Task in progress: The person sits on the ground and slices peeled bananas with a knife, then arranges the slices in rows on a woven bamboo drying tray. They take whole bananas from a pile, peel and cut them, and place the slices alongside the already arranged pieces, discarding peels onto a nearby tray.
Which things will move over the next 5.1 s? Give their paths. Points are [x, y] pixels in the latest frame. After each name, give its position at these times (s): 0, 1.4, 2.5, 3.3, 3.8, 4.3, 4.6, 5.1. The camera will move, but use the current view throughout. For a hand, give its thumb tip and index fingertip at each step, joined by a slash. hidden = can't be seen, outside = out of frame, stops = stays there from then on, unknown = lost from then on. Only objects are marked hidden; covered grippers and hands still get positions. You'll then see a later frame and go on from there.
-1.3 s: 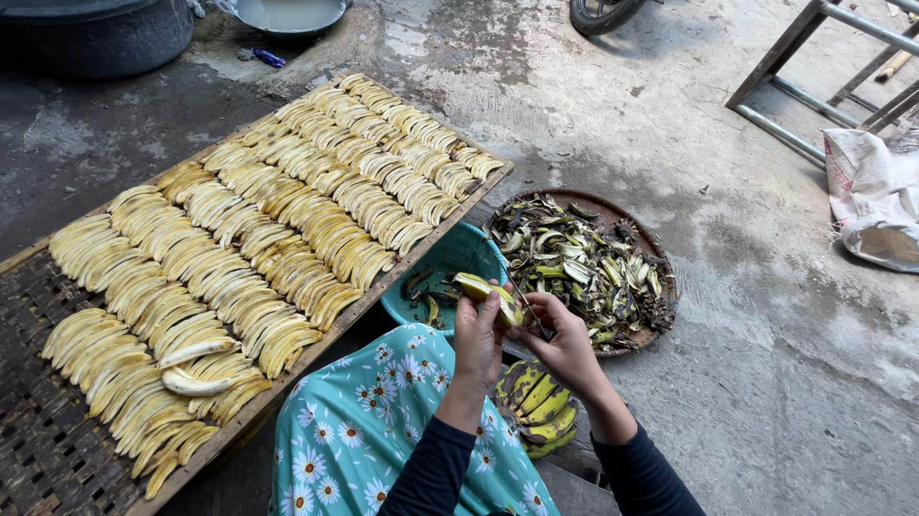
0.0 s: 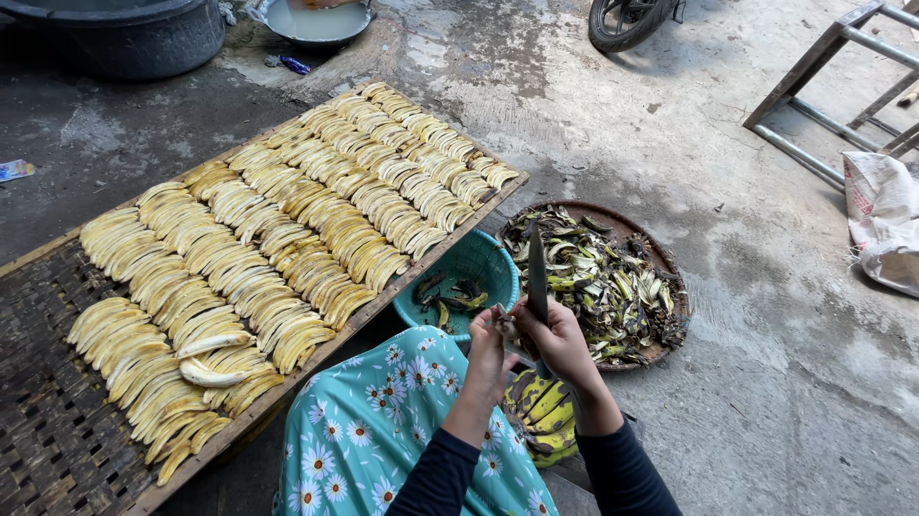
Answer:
kitchen knife: [537, 280] [516, 336] [469, 338] [435, 305] [521, 286] [720, 411] [707, 395] [629, 377]
pale yellow banana: [503, 318] [471, 325] [459, 323] [457, 343] [310, 332] hidden hidden hidden
dark-spotted green banana: hidden hidden hidden hidden hidden [477, 390] [477, 390] [459, 369]
left hand: [491, 313]/[498, 312] [439, 283]/[456, 278] [414, 284]/[435, 280] [421, 308]/[448, 296] [296, 305]/[293, 307] [248, 224]/[238, 244] [508, 283]/[509, 228] [485, 379]/[448, 364]
right hand: [519, 310]/[514, 313] [534, 352]/[516, 317] [490, 372]/[479, 333] [465, 353]/[454, 314] [532, 315]/[545, 271] [715, 443]/[753, 416] [700, 425]/[738, 399] [628, 410]/[651, 381]

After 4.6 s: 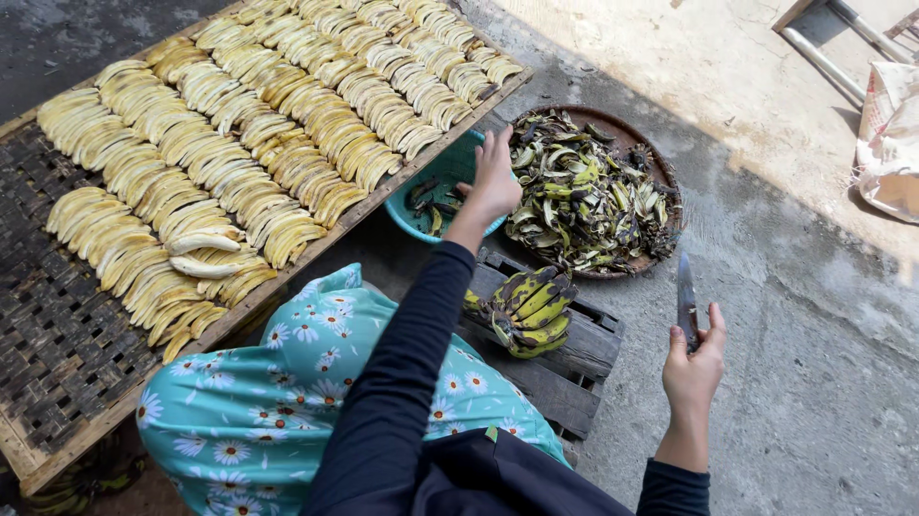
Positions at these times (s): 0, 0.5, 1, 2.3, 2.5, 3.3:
kitchen knife: [686, 302] [615, 285] [521, 226] [616, 162] [635, 153] [489, 216]
dark-spotted green banana: [471, 300] [451, 274] [489, 214] [474, 196] [472, 195] [482, 187]
left hand: [504, 189]/[508, 129] [476, 285]/[440, 271] [502, 224]/[491, 200] [476, 189]/[484, 187] [474, 193]/[476, 185] [486, 200]/[482, 175]
right hand: [676, 329]/[715, 307] [610, 315]/[636, 289] [529, 256]/[553, 215] [611, 180]/[637, 187] [625, 171]/[669, 166] [517, 241]/[502, 209]

